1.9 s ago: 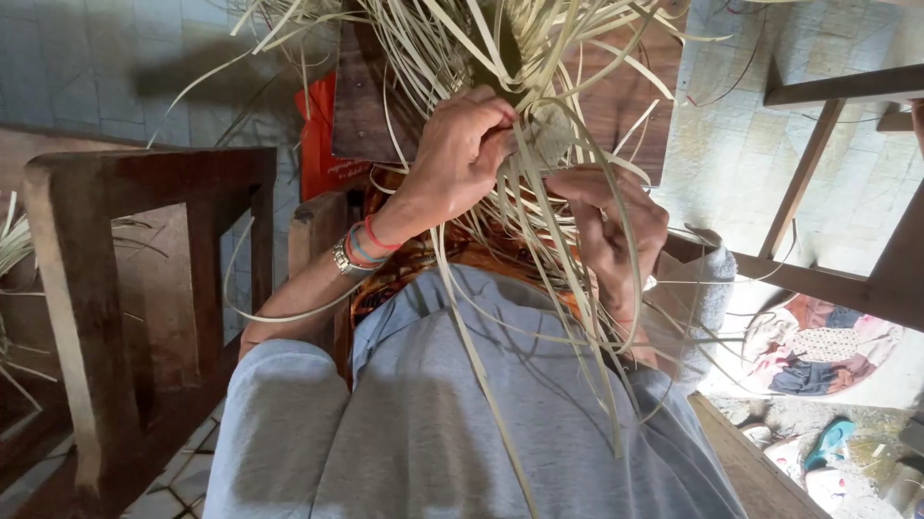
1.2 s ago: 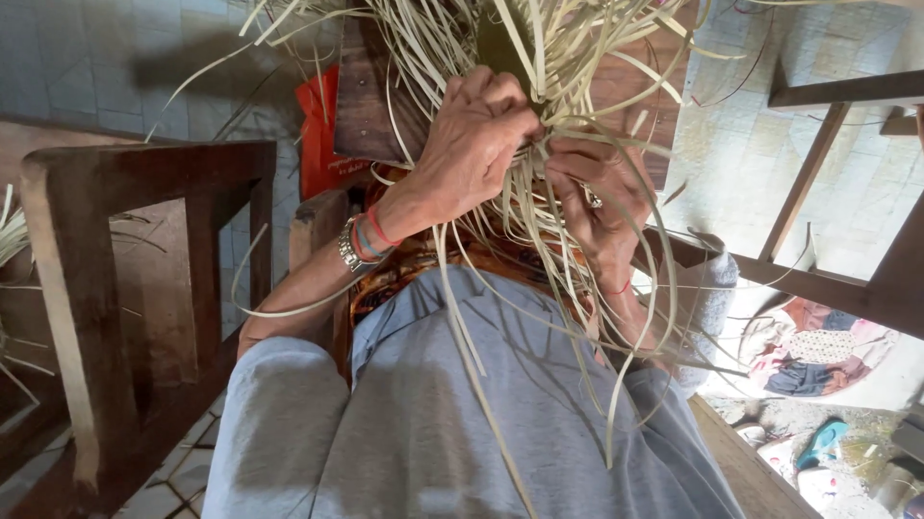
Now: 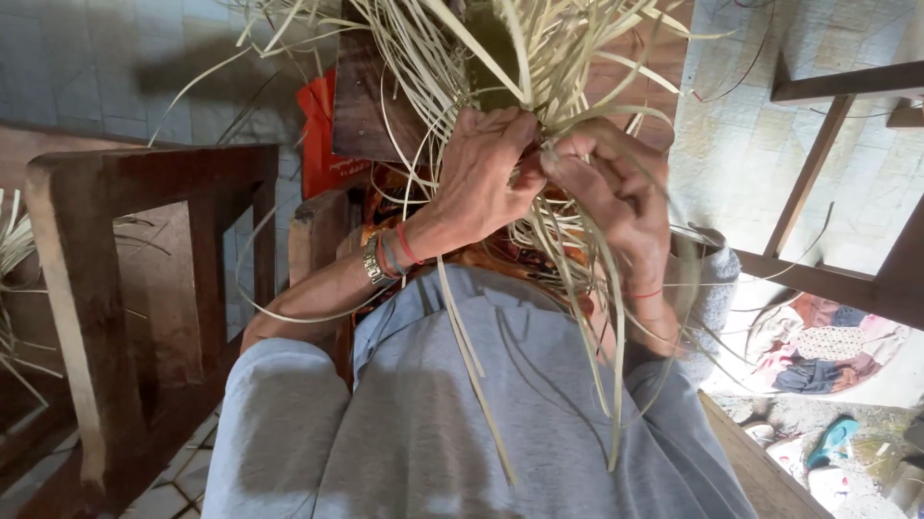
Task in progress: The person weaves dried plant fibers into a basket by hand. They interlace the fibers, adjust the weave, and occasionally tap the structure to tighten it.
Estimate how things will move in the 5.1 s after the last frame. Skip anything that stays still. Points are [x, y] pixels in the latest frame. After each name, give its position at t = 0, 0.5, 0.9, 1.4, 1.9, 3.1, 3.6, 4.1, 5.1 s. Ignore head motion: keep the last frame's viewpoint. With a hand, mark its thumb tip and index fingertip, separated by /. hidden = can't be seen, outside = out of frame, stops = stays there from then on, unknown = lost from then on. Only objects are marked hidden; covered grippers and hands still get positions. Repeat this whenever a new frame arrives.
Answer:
partly woven straw basket: [511, 89] [508, 91] [506, 89] [522, 89] [528, 101] [529, 102] [524, 104] [516, 103] [525, 92]
left hand: [531, 157]/[532, 150] [522, 141]/[533, 138] [514, 131]/[539, 129] [548, 148]/[555, 135] [536, 158]/[535, 174] [539, 163]/[542, 170] [529, 165]/[528, 169] [519, 155]/[530, 157] [542, 145]/[543, 145]
right hand: [549, 147]/[540, 148] [550, 144]/[547, 138] [537, 152]/[547, 146] [579, 136]/[569, 149] [654, 169]/[637, 169] [556, 210]/[551, 198] [507, 249]/[502, 235] [576, 189]/[571, 180] [602, 248]/[575, 226]

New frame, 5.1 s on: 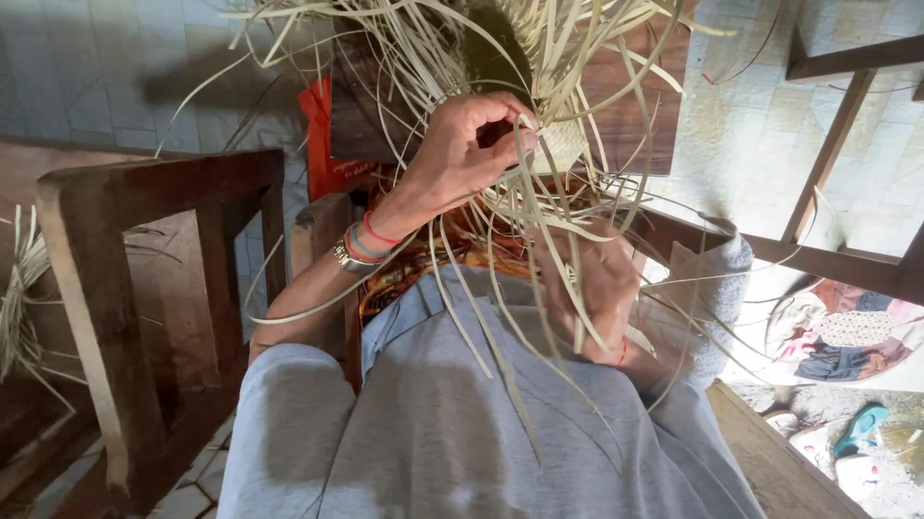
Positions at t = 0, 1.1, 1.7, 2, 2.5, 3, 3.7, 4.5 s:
left hand: [534, 141]/[535, 141] [537, 136]/[538, 145] [530, 163]/[521, 175] [537, 160]/[528, 181] [543, 137]/[539, 146] [527, 138]/[528, 147] [502, 153]/[517, 144] [521, 136]/[516, 131]
right hand: [600, 244]/[572, 222] [523, 221]/[503, 196] [519, 223]/[494, 230] [503, 193]/[508, 209] [513, 205]/[489, 198] [519, 245]/[504, 228] [521, 162]/[538, 143] [554, 160]/[551, 156]

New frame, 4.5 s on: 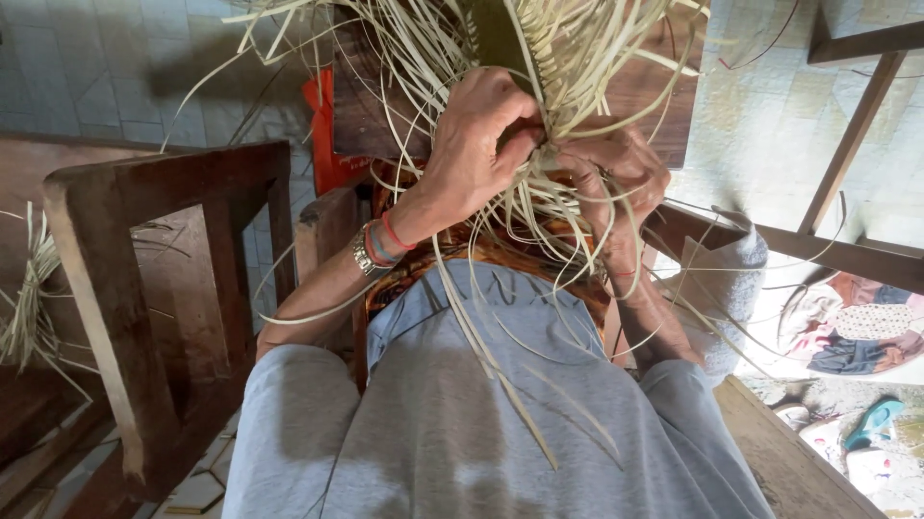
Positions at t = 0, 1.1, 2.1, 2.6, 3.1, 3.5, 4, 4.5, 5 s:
partly woven straw basket: [517, 75] [510, 77] [500, 75] [498, 74] [500, 77] stops
left hand: [530, 129]/[525, 124] [519, 143]/[515, 144] [497, 128]/[504, 136] [498, 122]/[505, 110] [522, 129]/[513, 132] [503, 122]/[515, 124] [513, 124]/[517, 131] stops
right hand: [564, 155]/[561, 150] [542, 105]/[522, 96] [508, 97]/[513, 93] [548, 187]/[515, 216] [537, 87]/[521, 83] [536, 82]/[537, 94] [533, 95]/[510, 71] [532, 108]/[531, 118] [525, 128]/[527, 118]

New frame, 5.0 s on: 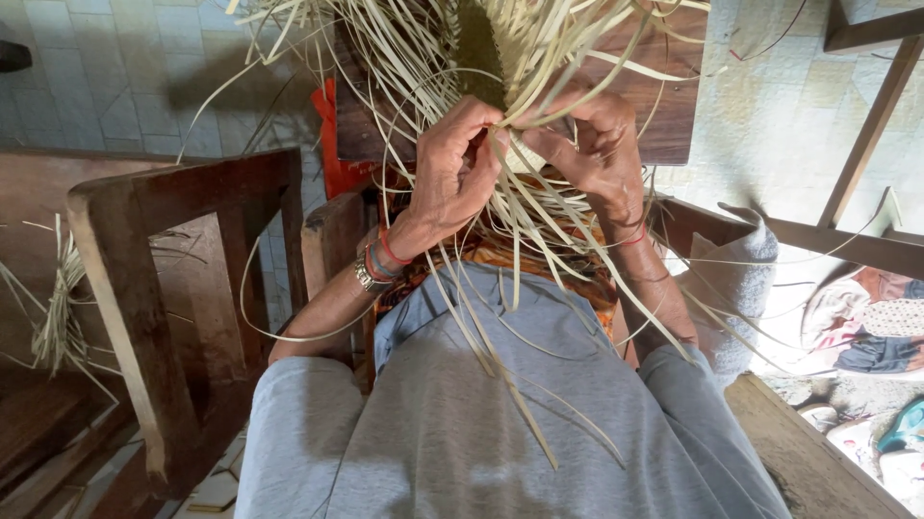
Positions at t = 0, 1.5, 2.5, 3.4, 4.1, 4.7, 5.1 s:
partly woven straw basket: [491, 87] [480, 87] [490, 91] [496, 94] [493, 96] [491, 100] [479, 108]
left hand: [504, 130]/[506, 136] [495, 151]/[506, 160] [501, 161]/[516, 160] [508, 150]/[510, 155] [485, 161]/[504, 152] [489, 166]/[501, 160] [481, 168]/[486, 166]
right hand: [518, 130]/[520, 120] [513, 150]/[523, 133] [514, 167]/[519, 166] [818, 440]/[777, 407] [515, 161]/[500, 135] [507, 167]/[507, 164] [512, 171]/[511, 170]

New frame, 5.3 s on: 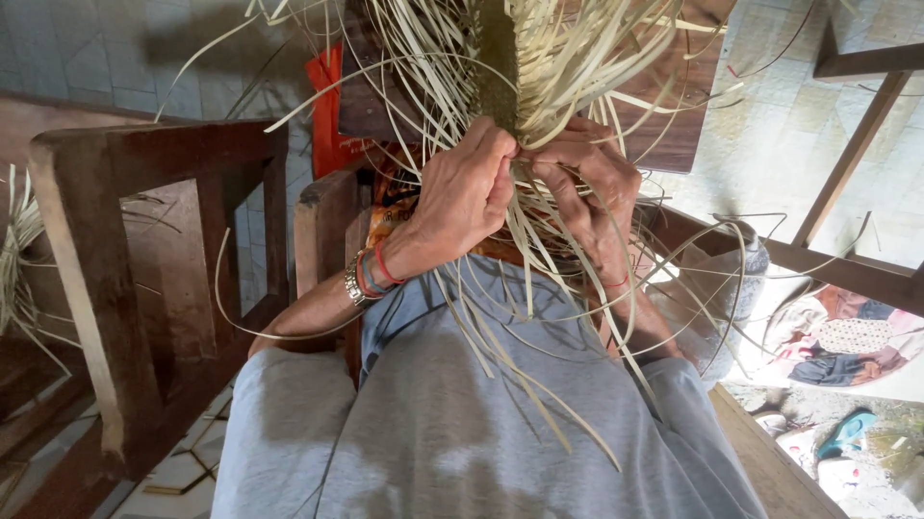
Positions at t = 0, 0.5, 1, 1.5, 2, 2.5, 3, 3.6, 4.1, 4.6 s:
partly woven straw basket: [505, 95] [511, 96] [512, 98] [515, 90] [515, 87] [522, 86] [522, 85] [512, 86] [501, 83] [476, 79]
left hand: [497, 162]/[510, 159] [508, 155]/[511, 160] [508, 154]/[518, 147] [512, 162]/[515, 157] [513, 146]/[526, 147] [514, 138]/[525, 135] [518, 140]/[525, 150] [498, 146]/[511, 147] [484, 144]/[498, 140] [459, 143]/[467, 139]
right hand: [539, 155]/[537, 161] [538, 178]/[537, 177] [529, 185]/[535, 184] [539, 146]/[526, 155] [543, 134]/[538, 128] [647, 310]/[623, 270] [512, 210]/[516, 199] [535, 157]/[531, 137] [517, 161]/[518, 145] [476, 137]/[467, 115]

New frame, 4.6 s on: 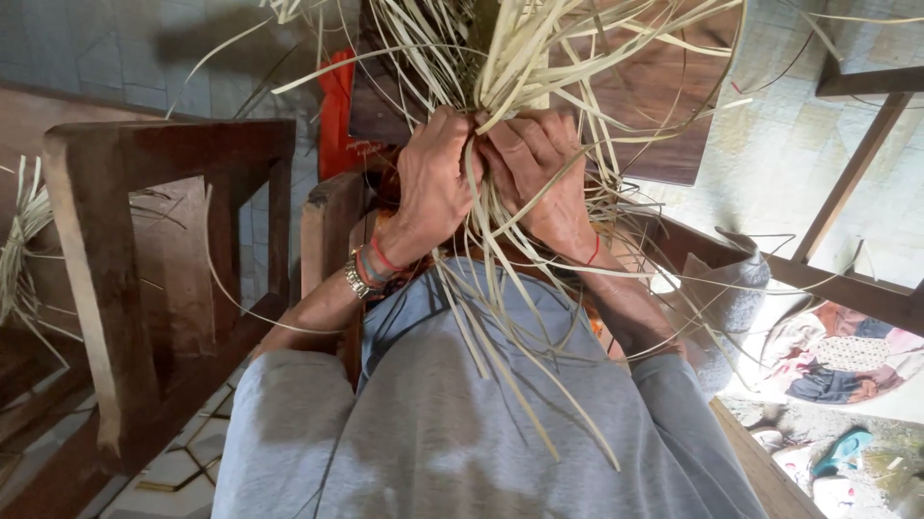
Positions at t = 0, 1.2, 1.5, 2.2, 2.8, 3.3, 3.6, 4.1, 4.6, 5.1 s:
partly woven straw basket: [488, 84] [511, 86] [511, 95] [511, 98] [514, 98] [516, 96] [515, 93] [517, 93] stops
left hand: [468, 146]/[476, 142] [505, 141]/[509, 136] [507, 148]/[519, 149] [516, 166]/[513, 159] [512, 158]/[515, 166] [515, 142]/[520, 134] [518, 147]/[530, 137] [522, 141]/[527, 146] [531, 157]/[542, 155] [512, 148]/[521, 144]
right hand: [485, 140]/[478, 118] [532, 168]/[532, 171] [524, 184]/[522, 180] [564, 159]/[541, 156] [534, 159]/[543, 149] [568, 292]/[559, 220] [533, 161]/[539, 146] [496, 214]/[508, 198] [549, 190]/[545, 191] [566, 222]/[544, 209]

